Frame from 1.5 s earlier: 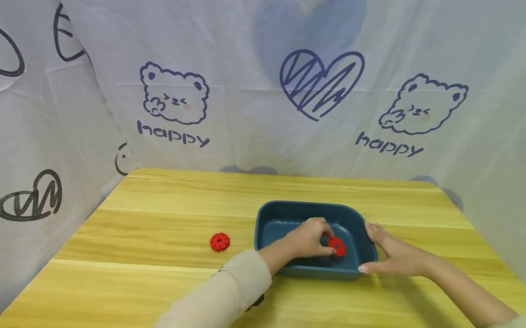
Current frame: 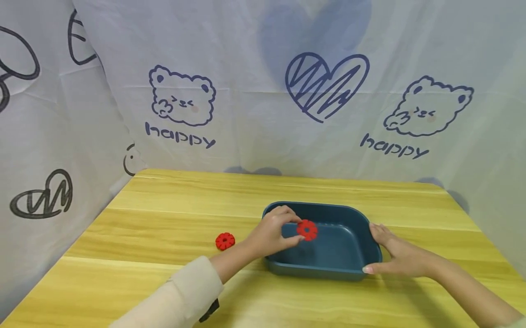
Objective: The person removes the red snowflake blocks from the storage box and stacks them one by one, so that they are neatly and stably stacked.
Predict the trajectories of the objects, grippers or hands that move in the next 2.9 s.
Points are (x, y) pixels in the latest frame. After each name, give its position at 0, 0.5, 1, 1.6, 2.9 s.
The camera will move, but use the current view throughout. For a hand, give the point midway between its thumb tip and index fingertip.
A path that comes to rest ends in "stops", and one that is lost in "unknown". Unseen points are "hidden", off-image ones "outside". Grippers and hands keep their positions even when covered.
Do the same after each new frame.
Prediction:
red snowflake block: (307, 230) (286, 230) (265, 227) (240, 229) (225, 240)
left hand: (299, 228) (279, 229) (260, 226) (237, 229) (222, 239)

